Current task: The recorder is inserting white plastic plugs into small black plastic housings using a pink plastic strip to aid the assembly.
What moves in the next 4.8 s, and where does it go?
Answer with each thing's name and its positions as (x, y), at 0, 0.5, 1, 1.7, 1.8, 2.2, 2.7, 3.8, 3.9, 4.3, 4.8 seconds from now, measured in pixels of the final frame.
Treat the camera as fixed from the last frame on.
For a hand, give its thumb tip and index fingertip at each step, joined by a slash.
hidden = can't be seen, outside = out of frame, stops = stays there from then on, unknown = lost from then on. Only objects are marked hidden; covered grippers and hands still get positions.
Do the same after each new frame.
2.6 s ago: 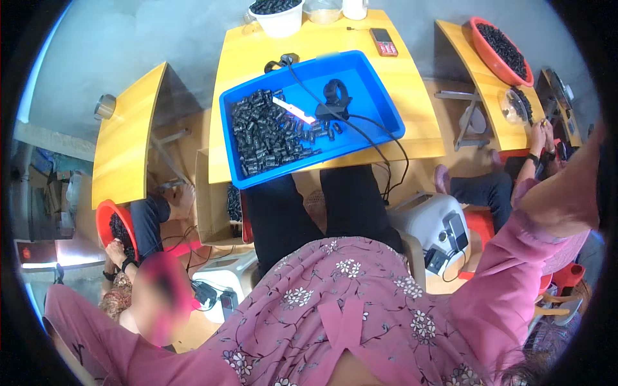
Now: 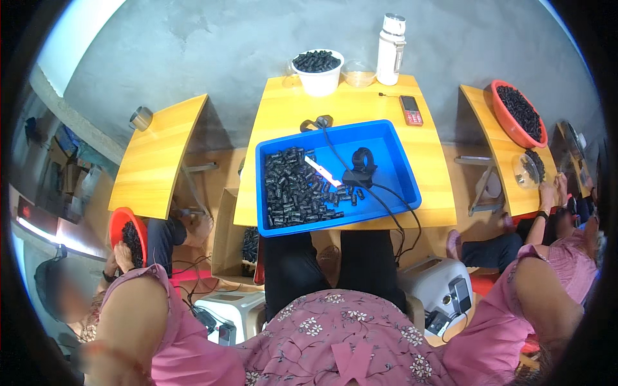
black wrist camera with strap: (360, 170) (360, 170) (360, 170) (383, 158) (389, 165) (433, 188) (429, 196) (396, 197) (396, 198) (393, 206) (394, 225)

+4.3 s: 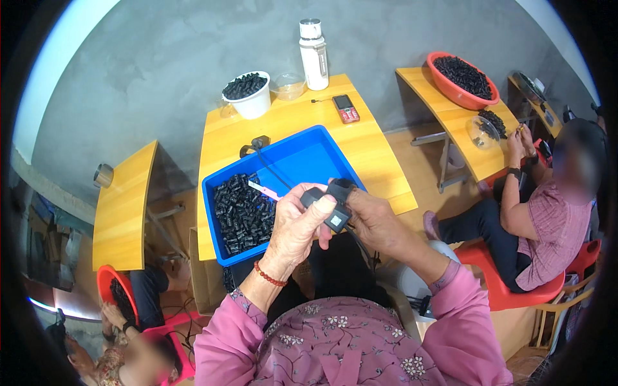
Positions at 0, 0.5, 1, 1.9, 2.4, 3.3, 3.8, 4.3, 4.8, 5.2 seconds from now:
black wrist camera with strap: (330, 206) (339, 224) (343, 228) (351, 240) (364, 250) (396, 279) (392, 270) (385, 263) (407, 246) (399, 284)
left hand: (328, 199)/(329, 193) (352, 232)/(335, 217) (357, 240)/(338, 221) (367, 243)/(350, 229) (383, 269)/(365, 239) (410, 295)/(397, 265) (405, 291)/(391, 260) (368, 283)/(368, 259) (371, 279)/(372, 265) (364, 253)/(380, 265)
right hand: (348, 210)/(334, 191) (338, 228)/(325, 210) (343, 229)/(331, 205) (343, 236)/(334, 219) (336, 242)/(343, 190) (319, 217)/(334, 179) (329, 196)/(328, 194) (333, 181)/(327, 182) (360, 156)/(354, 155) (295, 229)/(283, 236)

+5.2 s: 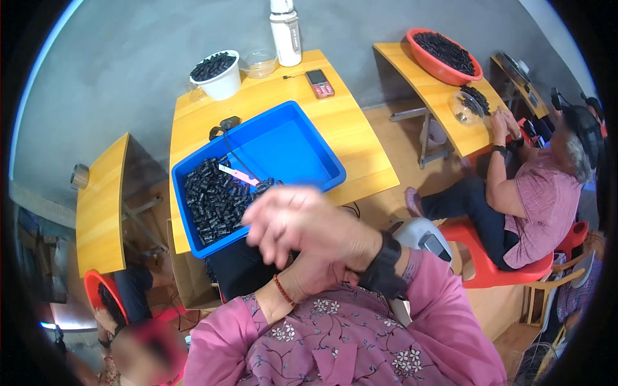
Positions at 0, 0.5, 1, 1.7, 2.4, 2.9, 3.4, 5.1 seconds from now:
black wrist camera with strap: (384, 270) (383, 310) (384, 313) (365, 264) (311, 170) (346, 216) (361, 224) (369, 253)
black wrist camera with strap: (225, 127) (225, 127) (225, 127) (225, 127) (216, 124) (219, 123) (262, 163) (270, 193)
left hand: (345, 235)/(363, 247) (349, 268)/(360, 272) (350, 277)/(357, 276) (258, 207)/(275, 214) (201, 143)/(217, 142) (203, 125)/(224, 121) (249, 169)/(248, 152) (240, 210)/(240, 201)
right hand: (265, 214)/(253, 223) (250, 367)/(257, 354) (269, 362)/(272, 351) (243, 269)/(238, 264) (227, 122)/(224, 126) (244, 200)/(238, 189) (259, 184)/(257, 138) (261, 207)/(268, 190)

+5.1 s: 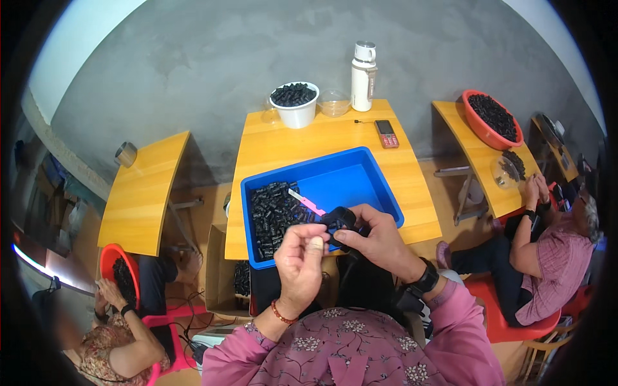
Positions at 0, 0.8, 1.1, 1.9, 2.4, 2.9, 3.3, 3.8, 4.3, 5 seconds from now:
black wrist camera with strap: (418, 288) (401, 301) (400, 301) (400, 308) (401, 310) (399, 314) (402, 314) (392, 320) stops
black wrist camera with strap: (342, 226) (324, 239) (325, 241) (325, 252) (329, 252) (331, 247) (334, 249) (312, 271) (311, 275) (298, 276)
left hand: (317, 235)/(319, 227) (314, 228)/(317, 217) (316, 228)/(319, 218) (328, 256)/(317, 204) (343, 254)/(341, 199) (342, 231)/(312, 177) (352, 222)/(312, 175) (336, 213)/(340, 189) (331, 220)/(333, 197) (333, 212)/(337, 211)
right hand: (338, 237)/(344, 223) (324, 256)/(329, 238) (325, 258)/(331, 241) (324, 268)/(330, 253) (329, 270)/(332, 245) (329, 264)/(335, 237) (331, 265)/(338, 236) (312, 286)/(313, 254) (305, 292)/(308, 263) (302, 303)/(296, 260)

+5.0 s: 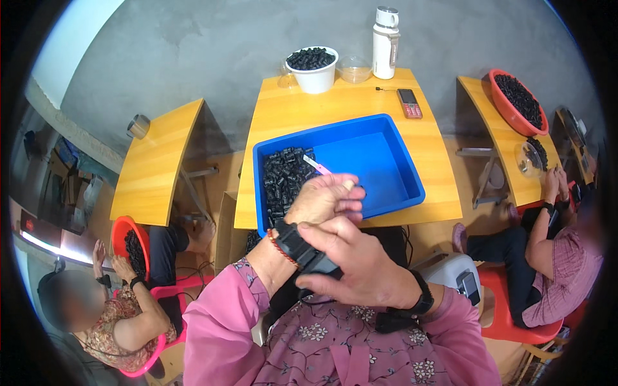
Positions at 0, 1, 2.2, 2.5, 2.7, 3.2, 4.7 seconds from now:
black wrist camera with strap: (408, 307) (409, 282) (391, 242) (388, 246) (411, 262) (456, 311) (471, 274)
black wrist camera with strap: (304, 251) (273, 253) (319, 308) (318, 307) (305, 315) (236, 321) (236, 291)
left hand: (349, 181)/(354, 181) (282, 172)/(289, 170) (371, 235)/(378, 234) (367, 244)/(373, 235) (356, 260)/(357, 240) (233, 285)/(235, 286) (234, 227)/(240, 223)
right hand: (309, 280)/(304, 232) (340, 195)/(333, 180) (371, 141)/(360, 142) (375, 145)/(363, 145) (382, 164)/(371, 165) (415, 264)/(416, 262) (438, 190)/(438, 182)

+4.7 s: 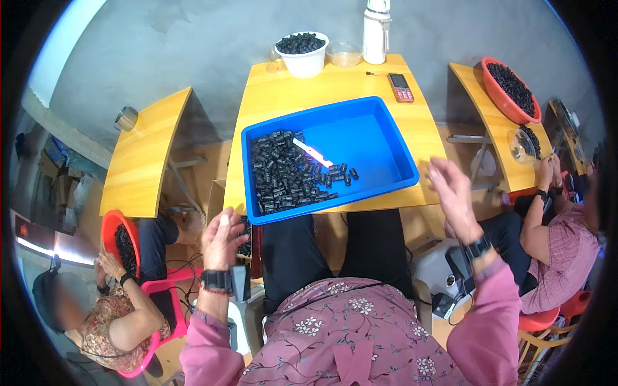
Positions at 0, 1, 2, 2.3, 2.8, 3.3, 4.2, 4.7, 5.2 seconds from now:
blue plastic tray: (328, 158) (330, 263) (335, 261) (332, 258) (333, 261) stops
pink strip-shaped knife: (313, 153) (313, 153) (313, 153) (313, 153) (313, 153) (313, 153) (320, 249) hidden hidden
black wrist camera with strap: (468, 258) (461, 329) (449, 339) (444, 338) (444, 335) (427, 304) (379, 287) (376, 290) (374, 291)
black wrist camera with strap: (228, 282) (236, 351) (248, 332) (248, 331) (244, 333) (243, 322) (269, 311) (269, 310) hidden
left hand: (223, 215)/(229, 211) (254, 308)/(244, 298) (269, 296)/(260, 286) (270, 296)/(261, 282) (270, 299)/(261, 284) (239, 250)/(243, 242) (275, 249)/(276, 242) (274, 248)/(274, 242) unknown
right hand: (433, 173)/(432, 164) (414, 282)/(417, 256) (411, 291)/(416, 271) (409, 285)/(416, 264) (407, 286)/(412, 266) (350, 264)/(351, 250) (317, 255)/(318, 249) (318, 259)/(318, 250) (314, 258)/(310, 250)

